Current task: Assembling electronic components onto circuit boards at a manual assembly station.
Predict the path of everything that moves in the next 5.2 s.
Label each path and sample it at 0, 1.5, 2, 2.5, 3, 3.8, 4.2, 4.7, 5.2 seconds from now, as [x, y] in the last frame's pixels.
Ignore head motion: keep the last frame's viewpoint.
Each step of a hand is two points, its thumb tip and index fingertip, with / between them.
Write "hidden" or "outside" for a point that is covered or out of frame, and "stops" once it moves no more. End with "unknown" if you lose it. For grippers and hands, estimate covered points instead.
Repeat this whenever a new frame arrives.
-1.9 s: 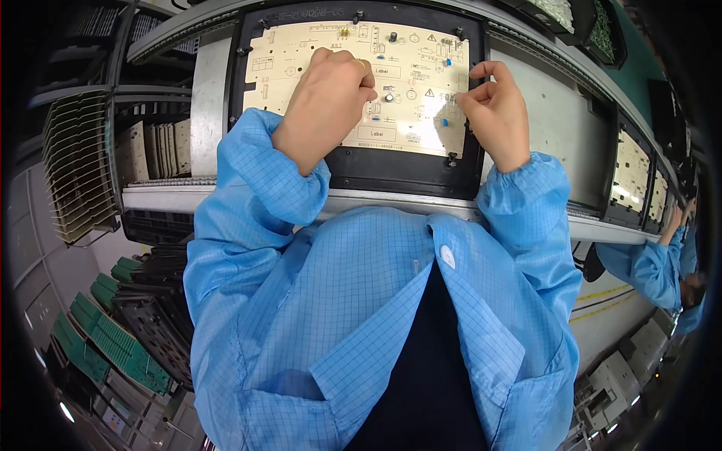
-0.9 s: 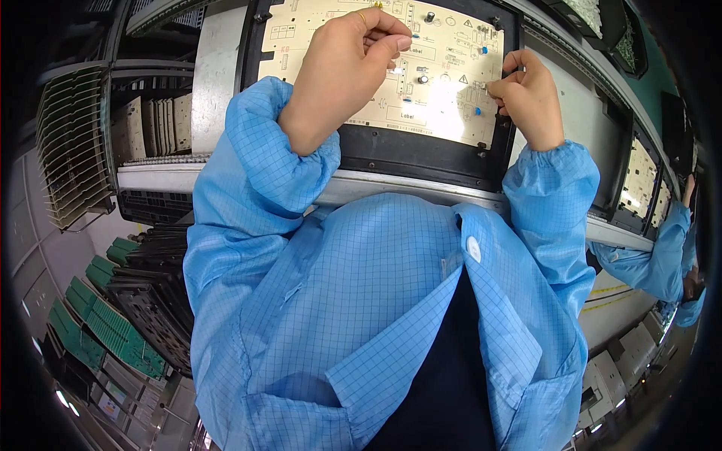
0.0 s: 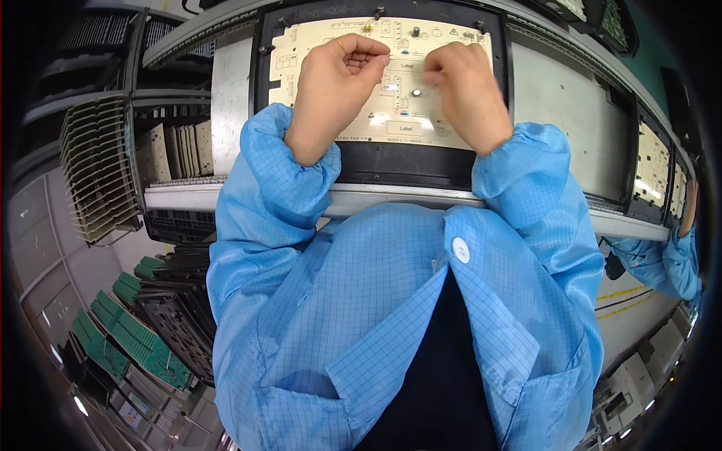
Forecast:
black carrier with cream circuit board: [381, 85] [381, 85] [381, 85] [381, 85] [381, 85] [390, 80] [397, 80] stops
left hand: [389, 61]/[389, 54] [391, 83]/[391, 75] [395, 88]/[394, 83] [412, 58]/[413, 50] outside [275, 66]/[258, 106] [286, 64]/[263, 101] [274, 50]/[284, 58] [258, 68]/[274, 75]
right hand: [438, 74]/[436, 65] [519, 97]/[520, 86] [501, 94]/[510, 75] [504, 99]/[501, 85] [559, 96]/[561, 87] [542, 1]/outside outside outside [458, 38]/[452, 27]

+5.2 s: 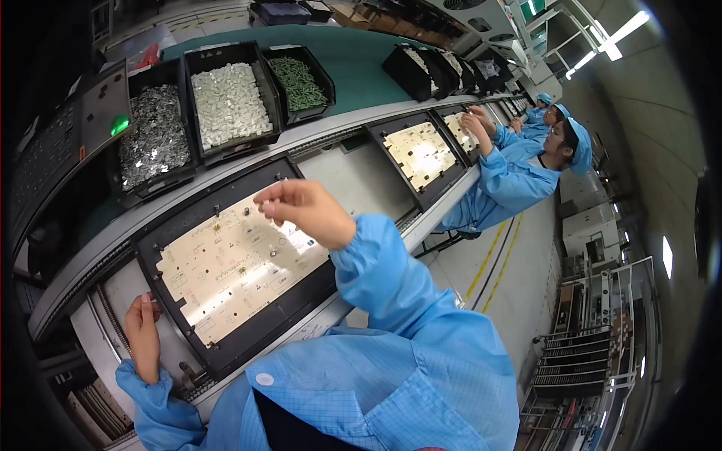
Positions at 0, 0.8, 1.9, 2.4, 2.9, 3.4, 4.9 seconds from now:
small white connector: [258, 203] [297, 210] [298, 209] [301, 208] [271, 208] hidden hidden
left hand: [144, 297]/[155, 298] [160, 324]/[159, 326] [163, 329]/[158, 319] [171, 316]/[166, 314] [176, 311]/[167, 309] [175, 319]/[167, 313] [177, 312]/[169, 308]
right hand: [265, 208]/[256, 200] [303, 208]/[295, 202] [302, 213]/[295, 201] [303, 210]/[300, 201] [272, 211]/[274, 204] [264, 225]/[265, 219] [303, 247]/[305, 241]

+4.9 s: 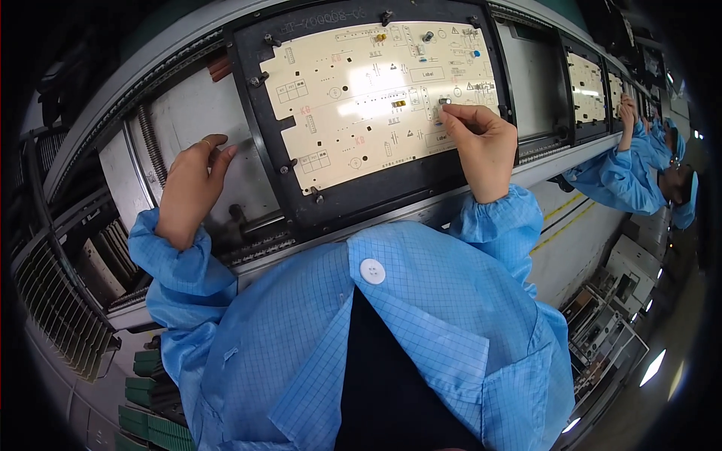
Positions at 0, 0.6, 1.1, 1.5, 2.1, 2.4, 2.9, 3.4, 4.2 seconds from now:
small green resistor: hidden hidden hidden hidden hidden [463, 27] [482, 52] [466, 44] [469, 48]
left hand: [231, 149]/[222, 141] [231, 149]/[222, 141] [227, 151]/[221, 144] [222, 150]/[220, 144] [221, 151]/[220, 147] [220, 150]/[217, 145] [219, 157]/[215, 148] stops
right hand: [445, 115]/[448, 108] [440, 114]/[444, 109] [527, 17]/[521, 8] outside outside [475, 25]/[465, 21] [491, 56]/[485, 49] [474, 48]/[469, 39] [481, 50]/[474, 41]

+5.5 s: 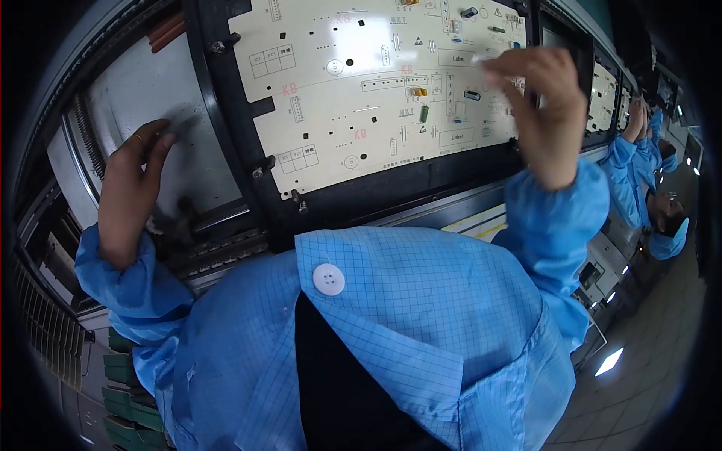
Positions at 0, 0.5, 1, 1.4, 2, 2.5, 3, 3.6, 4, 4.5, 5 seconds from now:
black carrier with cream circuit board: [386, 79] [386, 79] [386, 79] [386, 79] [386, 79] [386, 79] [495, 82] [573, 114] stops
empty black carrier with cutouts: hidden hidden hidden hidden hidden hidden hidden [212, 438] [198, 382] [226, 412] [221, 402]
left hand: [166, 135]/[165, 120] [159, 142]/[157, 123] [141, 224]/[136, 205] [147, 224]/[143, 208] [149, 222]/[146, 204] [172, 214]/[177, 175] [322, 147]/[354, 118] [207, 427]/outside [258, 405]/[260, 398] [279, 418]/[273, 412] outside/[245, 432]
right hand: [492, 76]/[493, 62] [514, 116]/[518, 101] [514, 100]/[514, 88] [509, 101]/[510, 93] [509, 94]/[505, 88] [520, 99]/[516, 88] [498, 193]/[523, 181] [344, 196]/[320, 182] [308, 214]/[284, 209] [291, 344]/[247, 330] [245, 387]/[208, 376]

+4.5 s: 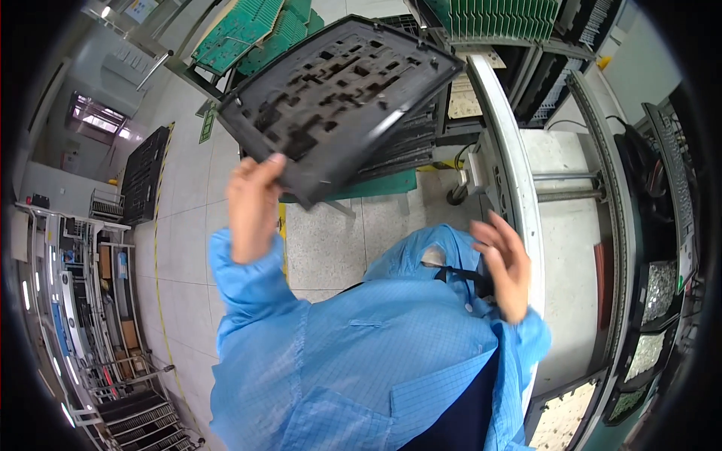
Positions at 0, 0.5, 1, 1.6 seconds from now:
empty black carrier with cutouts: [338, 99] [411, 122] [512, 165] [577, 264]
left hand: [276, 158]/[278, 154] [354, 100]/[361, 110] [500, 30]/[493, 59] [602, 186]/[589, 198]
right hand: [487, 251]/[492, 216] [454, 178]/[465, 146] [581, 263]/[577, 234] [606, 336]/[593, 323]

